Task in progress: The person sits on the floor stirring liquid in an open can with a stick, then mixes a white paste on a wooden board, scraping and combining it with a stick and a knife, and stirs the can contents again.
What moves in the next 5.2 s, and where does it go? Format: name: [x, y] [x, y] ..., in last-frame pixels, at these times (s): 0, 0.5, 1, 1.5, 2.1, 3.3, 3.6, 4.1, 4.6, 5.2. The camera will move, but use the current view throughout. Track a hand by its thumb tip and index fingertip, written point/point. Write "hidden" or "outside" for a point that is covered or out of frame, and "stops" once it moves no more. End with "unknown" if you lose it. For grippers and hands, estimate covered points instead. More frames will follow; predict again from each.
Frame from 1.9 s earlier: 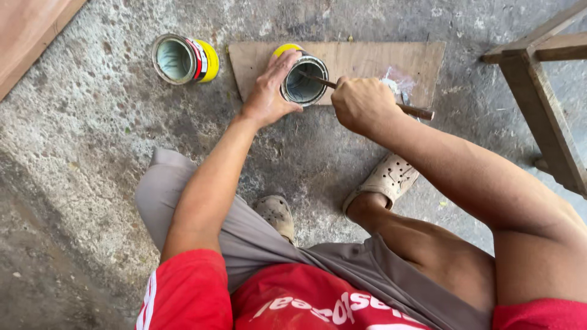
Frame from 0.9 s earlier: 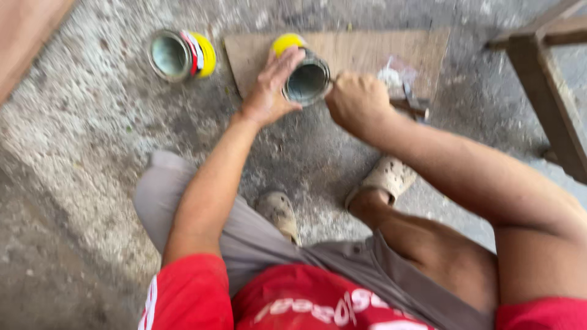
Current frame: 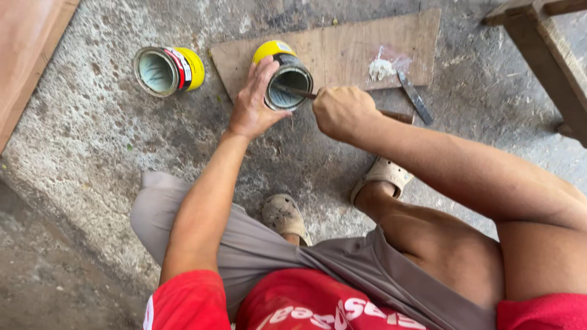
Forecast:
open yellow epoxy can: [284, 77] [282, 77] [283, 77] [281, 78] [278, 78] [282, 79] [265, 77] [279, 73] [312, 65] [317, 65]
wooden stirring stick: [345, 104] [343, 104] [347, 99] [342, 99] [333, 99] [390, 88] [396, 77] [422, 72] [402, 87] [381, 93]
left hand: [290, 113]/[275, 63] [291, 112]/[269, 61] [291, 114]/[269, 63] [289, 112]/[264, 61] [288, 111]/[259, 60] [289, 119]/[271, 59] [271, 114]/[239, 45] [292, 91]/[248, 44] [336, 83]/[286, 30] [343, 82]/[294, 24]
right hand: [330, 105]/[335, 109] [321, 110]/[328, 111] [322, 106]/[330, 110] [324, 106]/[330, 107] [319, 107]/[324, 109] [370, 86]/[387, 103] [368, 81]/[383, 84] [403, 66]/[403, 71] [386, 87]/[383, 63] [369, 86]/[367, 59]

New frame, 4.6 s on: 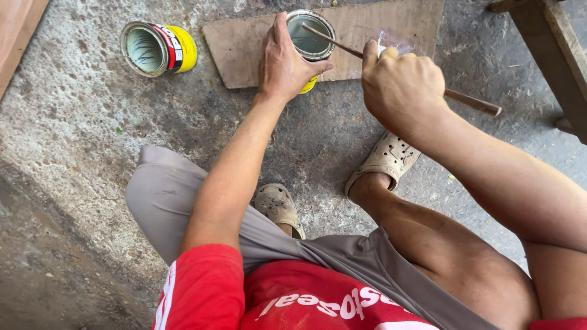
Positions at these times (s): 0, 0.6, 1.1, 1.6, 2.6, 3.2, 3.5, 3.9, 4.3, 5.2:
open yellow epoxy can: [307, 46] [313, 46] [316, 47] [324, 60] [309, 49] [305, 45] [309, 50] stops
wooden stirring stick: [399, 70] [378, 76] [399, 81] [358, 87] [373, 86] [344, 96] [359, 101] [360, 100] [361, 99] [360, 104]
left hand: [332, 65]/[281, 6] [339, 65]/outside [333, 73]/[296, 9] [332, 88]/[312, 16] [319, 80]/[306, 8] [309, 72]/[300, 5] [313, 80]/[314, 8] [311, 83]/[318, 7] [313, 82]/[324, 10] [316, 81]/[317, 15]
right hand: [383, 68]/[381, 44] [365, 69]/[364, 40] [381, 79]/[378, 43] [361, 100]/[359, 92] [351, 78]/[349, 58] [336, 92]/[331, 75] [348, 96]/[341, 78] stops

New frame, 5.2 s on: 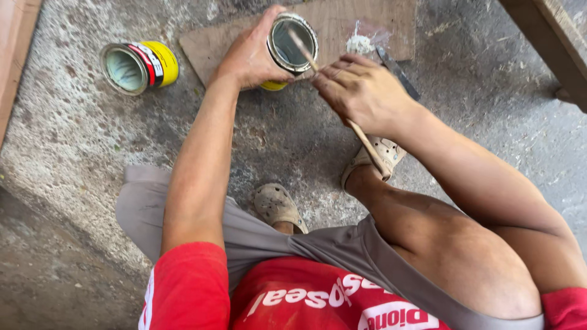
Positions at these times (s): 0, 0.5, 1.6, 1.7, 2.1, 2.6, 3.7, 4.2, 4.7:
wooden stirring stick: [338, 101] [337, 103] [329, 102] [338, 104] [339, 92] [350, 93] [338, 97] [337, 90] [348, 87]
left hand: [295, 80]/[287, 12] [299, 83]/[288, 14] [306, 76]/[293, 15] [302, 79]/[290, 13] [299, 73]/[287, 16] [297, 75]/[285, 15] [281, 81]/[281, 17] stops
right hand: [325, 93]/[314, 74] [324, 91]/[315, 74] [324, 96]/[316, 80] [328, 94]/[320, 78] [333, 87]/[322, 73] [339, 86]/[330, 71] [329, 90]/[312, 75] [327, 87]/[306, 76] [331, 83]/[323, 70]

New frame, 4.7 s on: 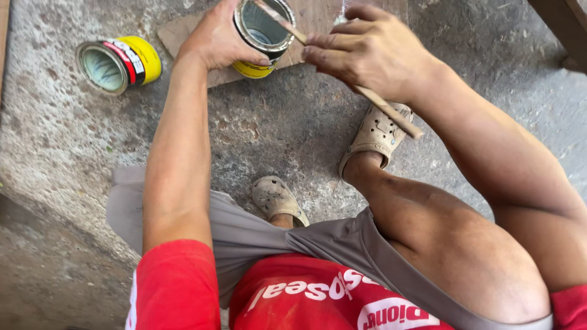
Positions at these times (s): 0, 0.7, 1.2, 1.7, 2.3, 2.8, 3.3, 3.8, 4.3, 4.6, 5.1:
open yellow epoxy can: [262, 34] [272, 36] [233, 22] [224, 47] stops
wooden stirring stick: [337, 69] [328, 73] [398, 65] [339, 101] [297, 103] [296, 106] [294, 105] [283, 105] [283, 107] [286, 110] [294, 108]
flat metal knife: [389, 51] [389, 51] [389, 51] [389, 51] [393, 55] [359, 59] [360, 57] [364, 61] [360, 61] [362, 60] [357, 62]
left hand: [267, 64]/outside [280, 64]/outside [264, 57]/outside [332, 68]/[340, 80] [305, 97]/[302, 89] [306, 97]/[302, 89] [304, 98]/[299, 86] [290, 99]/[293, 78] [296, 99]/[298, 74] [295, 100]/[298, 78] [303, 99]/[306, 88]
right hand: [318, 66]/[309, 53] [316, 64]/[309, 53] [365, 57]/[361, 51] [333, 114]/[332, 102] [400, 67]/[404, 54] [378, 78]/[367, 56] [375, 76]/[365, 58] [375, 82]/[367, 60] [375, 78]/[364, 60] [377, 77]/[367, 58] [370, 83]/[360, 60]

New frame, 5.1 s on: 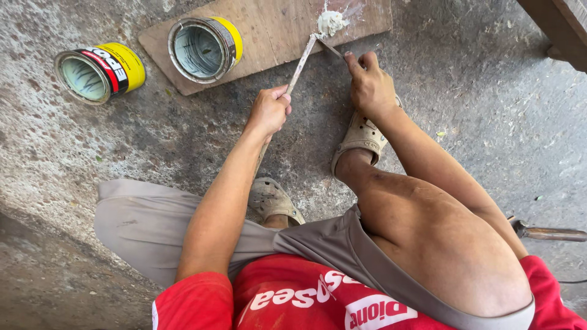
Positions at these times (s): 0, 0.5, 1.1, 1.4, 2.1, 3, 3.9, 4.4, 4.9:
wooden stirring stick: [282, 106] [276, 105] [274, 98] [273, 99] [282, 102] [280, 98] [283, 92] stops
flat metal knife: [342, 57] [343, 53] [369, 46] [372, 45] [364, 47] [336, 52] [334, 42] [338, 36] [338, 34]
left hand: [290, 97]/[293, 86] [283, 90]/[283, 80] [286, 87]/[281, 68] [284, 87]/[283, 70] [287, 93]/[290, 87] [288, 76]/[301, 75] [293, 77]/[294, 66] [293, 82]/[292, 67] [296, 77]/[301, 66]
right hand: [357, 77]/[345, 55] [361, 74]/[349, 52] [378, 55]/[374, 41] [382, 55]/[378, 33] [381, 65]/[362, 43] [343, 63]/[337, 48] [350, 60]/[339, 41] [352, 57]/[340, 36] [360, 58]/[341, 34]

